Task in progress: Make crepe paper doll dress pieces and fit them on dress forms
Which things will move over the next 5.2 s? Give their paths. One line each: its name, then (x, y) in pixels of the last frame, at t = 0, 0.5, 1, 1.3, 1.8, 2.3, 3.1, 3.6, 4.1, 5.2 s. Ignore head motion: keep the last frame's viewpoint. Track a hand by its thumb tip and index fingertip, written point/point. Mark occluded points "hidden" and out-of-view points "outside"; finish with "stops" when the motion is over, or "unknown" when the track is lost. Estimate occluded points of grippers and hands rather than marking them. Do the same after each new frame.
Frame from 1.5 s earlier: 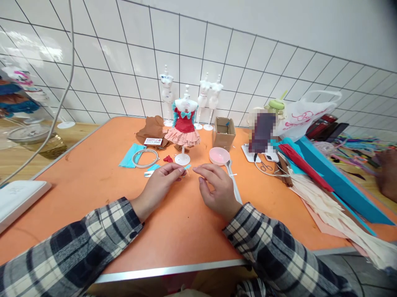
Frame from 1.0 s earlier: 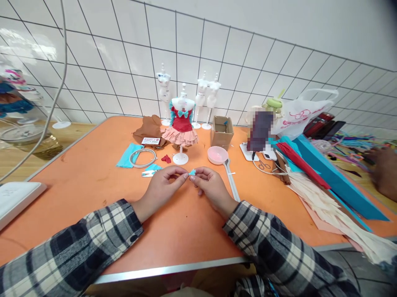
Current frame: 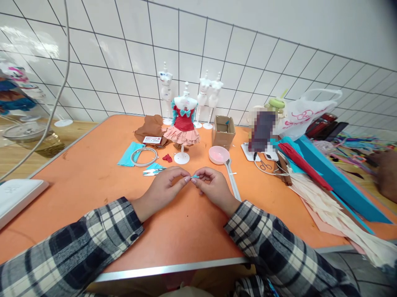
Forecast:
left hand: (190, 177)/(191, 182) (189, 176)/(189, 184) (189, 177)/(187, 187) (190, 178)/(187, 190) (190, 178)/(191, 181) (190, 176)/(190, 179) (190, 178)/(188, 186) (191, 177)/(188, 188) (190, 179)/(190, 182) (191, 178)/(193, 181)

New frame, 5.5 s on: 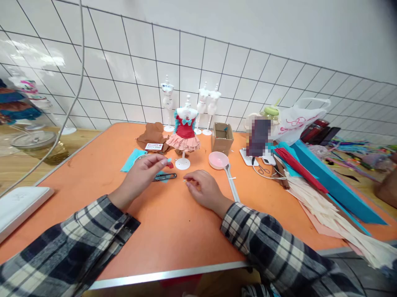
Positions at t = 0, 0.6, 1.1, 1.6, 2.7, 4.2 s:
small turquoise crepe paper bow: (169, 161) (164, 166) (176, 170) (182, 174) (185, 178) (186, 182)
black and silver thread snips: (163, 177) (169, 178) (201, 177) (191, 179) (191, 182) (202, 180)
left hand: (169, 162)/(170, 164) (166, 165)/(163, 168) (175, 168)/(174, 172) (182, 174)/(182, 178) (186, 178)/(185, 181) (188, 181)/(190, 184)
right hand: (187, 184)/(183, 180) (178, 181)/(168, 177) (202, 184)/(194, 182) (187, 185)/(187, 194) (187, 185)/(188, 193) (189, 183)/(189, 183)

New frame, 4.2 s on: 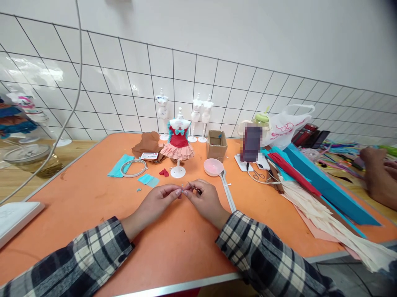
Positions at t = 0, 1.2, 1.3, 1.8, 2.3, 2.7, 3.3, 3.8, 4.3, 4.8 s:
small turquoise crepe paper bow: (182, 191) (182, 195) (183, 195) (184, 194) (186, 194) (176, 182) (180, 187) (181, 189) (179, 184) (184, 184)
black and silver thread snips: (194, 190) (189, 192) (190, 193) (194, 192) (196, 187) (184, 190) (183, 191) (183, 193) (189, 185) (214, 187)
tiny turquoise crepe paper strip: hidden hidden hidden hidden hidden hidden hidden hidden (188, 182) (192, 190)
left hand: (183, 190)/(185, 193) (183, 200)/(184, 196) (184, 200)/(185, 193) (186, 198)/(187, 198) (185, 193)/(185, 197) (177, 183)/(178, 188) (181, 187)/(180, 194) (181, 189)/(180, 195) (180, 187)/(180, 187) (183, 196)/(185, 186)
right hand: (185, 192)/(184, 192) (181, 199)/(181, 192) (182, 198)/(181, 192) (183, 196)/(183, 196) (185, 189)/(186, 190) (183, 194)/(183, 200) (181, 195)/(182, 202) (182, 194)/(184, 203) (188, 188)/(189, 191) (195, 187)/(194, 182)

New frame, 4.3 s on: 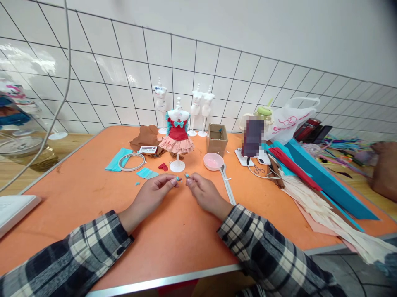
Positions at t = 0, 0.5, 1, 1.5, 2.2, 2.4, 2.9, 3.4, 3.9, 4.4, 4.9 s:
small turquoise crepe paper bow: (177, 178) (183, 178) (187, 183) (184, 187) (183, 186) (182, 185) (182, 182) (184, 187) stops
black and silver thread snips: (188, 179) (214, 181) stops
tiny turquoise crepe paper strip: (187, 176) (191, 184) hidden hidden hidden hidden hidden hidden hidden hidden hidden
left hand: (179, 181)/(179, 181) (182, 190)/(184, 180) (184, 195)/(189, 183) (184, 189)/(186, 190) (184, 187)/(183, 188) (183, 185)/(181, 188) (183, 183)/(183, 181) (185, 191)/(185, 193) (184, 191)/(183, 194) (183, 191)/(182, 196) (184, 188)/(182, 191)
right hand: (187, 182)/(188, 185) (194, 181)/(193, 176) (189, 183)/(190, 184) (188, 184)/(187, 183) (185, 187)/(185, 187) (184, 187)/(185, 188) (185, 186)/(186, 186) (188, 188)/(187, 189) (186, 190)/(185, 186) (187, 189)/(187, 190) (186, 187)/(187, 188)

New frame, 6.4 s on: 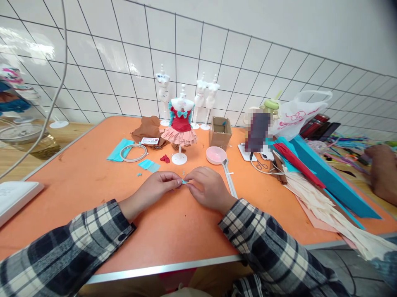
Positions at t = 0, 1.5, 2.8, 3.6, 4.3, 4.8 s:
small turquoise crepe paper bow: (184, 182) (186, 184) (187, 189) stops
left hand: (184, 182)/(183, 186) (186, 186)/(184, 189) (182, 184)/(181, 183) (177, 174)/(176, 177) (179, 176)/(178, 179) (179, 178)/(178, 180)
right hand: (189, 183)/(185, 180) (188, 179)/(188, 180) (192, 188)/(190, 189) (200, 166)/(199, 168) (197, 174)/(195, 173) (196, 176)/(193, 176)

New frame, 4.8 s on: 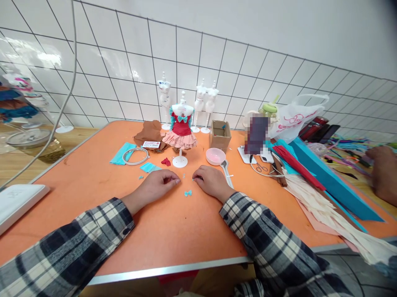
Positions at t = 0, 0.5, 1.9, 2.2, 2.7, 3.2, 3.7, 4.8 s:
tiny turquoise crepe paper strip: (194, 179) (187, 180) (182, 182) (183, 185) (184, 185) (184, 187) (183, 189) (190, 177)
left hand: (180, 180)/(179, 183) (186, 185)/(187, 181) (182, 183)/(176, 191) (183, 184)/(177, 194) (185, 187)/(178, 195) (182, 188)/(178, 195) (184, 191)/(178, 198) (186, 194)/(188, 196)
right hand: (197, 179)/(194, 179) (189, 178)/(188, 178) (193, 173)/(193, 176) (190, 174)/(185, 174) (186, 186)/(186, 186) (188, 186)/(188, 186) (184, 190)/(183, 189) (190, 179)/(191, 178)

